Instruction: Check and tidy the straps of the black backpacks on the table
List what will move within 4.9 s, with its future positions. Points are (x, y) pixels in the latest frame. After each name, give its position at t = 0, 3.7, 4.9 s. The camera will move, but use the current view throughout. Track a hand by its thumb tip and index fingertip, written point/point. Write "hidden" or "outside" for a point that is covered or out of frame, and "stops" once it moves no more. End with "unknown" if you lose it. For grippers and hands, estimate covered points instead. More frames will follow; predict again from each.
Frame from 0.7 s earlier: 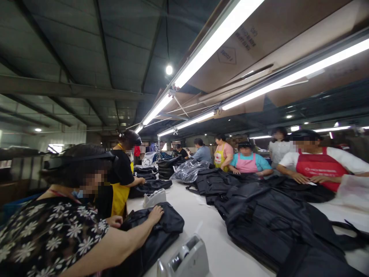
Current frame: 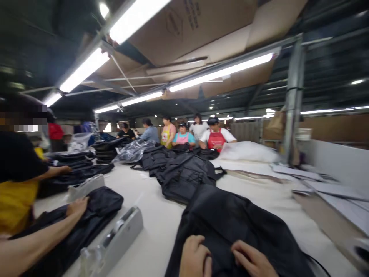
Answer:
black backpack with buckled flap: (231, 239) (205, 268) (213, 253)
left hand: (214, 263)/(218, 259) (174, 264)/(179, 258) (198, 213)/(206, 208)
right hand: (236, 252)/(238, 263) outside (218, 266)/(204, 245)

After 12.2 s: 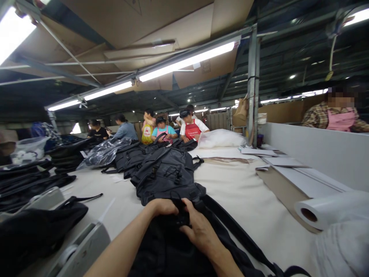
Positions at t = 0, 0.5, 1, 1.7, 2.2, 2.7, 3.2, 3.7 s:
left hand: (177, 215)/(179, 216) (165, 216)/(169, 222) (173, 232)/(184, 214) (176, 234)/(188, 217) (178, 232)/(182, 221) (171, 231)/(181, 219) (180, 200)/(180, 212) (181, 210)/(187, 204)
right hand: (186, 228)/(182, 200) (185, 220)/(179, 202) (187, 220)/(180, 216) (185, 224)/(183, 216) (186, 223)/(183, 206) (185, 212)/(184, 218) (188, 221)/(182, 204) (187, 213)/(182, 213)

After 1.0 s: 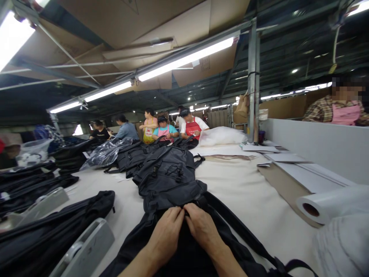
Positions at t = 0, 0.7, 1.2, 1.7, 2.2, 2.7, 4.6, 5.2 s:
black backpack with buckled flap: (179, 245) (179, 242) (181, 242) (180, 241) (179, 241) (181, 245) (180, 224) (181, 224)
left hand: (175, 228)/(187, 211) (179, 230)/(190, 214) (181, 229)/(184, 218) (174, 228)/(183, 216) (182, 198)/(182, 209) (184, 207)/(190, 202) (163, 211)/(163, 205) (158, 201)/(161, 197)
right hand: (189, 216)/(182, 213) (187, 220)/(185, 213) (188, 219)/(185, 203) (188, 209)/(186, 215) (191, 217)/(184, 201) (189, 209)/(184, 209) (189, 197)/(189, 191) (196, 192)/(194, 189)

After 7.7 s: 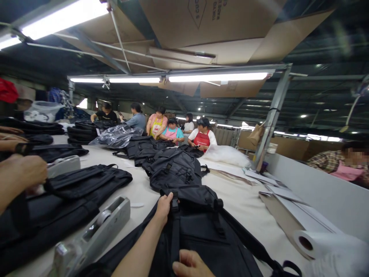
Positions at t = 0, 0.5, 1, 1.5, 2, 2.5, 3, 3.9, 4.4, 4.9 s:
black backpack with buckled flap: (193, 242) (195, 242) (190, 234) (191, 236) (189, 241) (190, 247) (186, 247) (190, 238) (191, 231) (192, 229)
left hand: (174, 191)/(176, 199) (177, 192)/(179, 198) (179, 190)/(178, 194) (183, 184)/(179, 187) (176, 198)/(173, 202) (179, 243)/(176, 227) (179, 247)/(175, 251) (178, 248)/(178, 240) (174, 245)/(173, 250) (176, 246)/(174, 249)
right hand: (172, 270)/(180, 273) (169, 256)/(173, 264) (184, 230)/(184, 238) (179, 235)/(181, 236) (196, 229)/(197, 236) (215, 230)/(215, 233) (168, 196)/(170, 205) (176, 191)/(175, 194) (177, 189)/(175, 192) (176, 188)/(173, 191)

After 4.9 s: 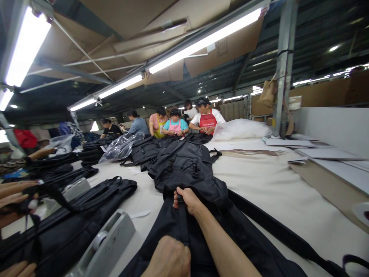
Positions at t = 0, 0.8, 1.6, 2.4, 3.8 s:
black backpack with buckled flap: (202, 235) (203, 255) (202, 249) (200, 254) (201, 272)
left hand: (184, 260)/(183, 264) (169, 268)/(177, 267) outside (176, 240)/(184, 257) unknown
right hand: (177, 188)/(173, 194) (174, 192)/(174, 196) (177, 187)/(177, 194) (176, 190)/(173, 197) (190, 223)/(193, 229)

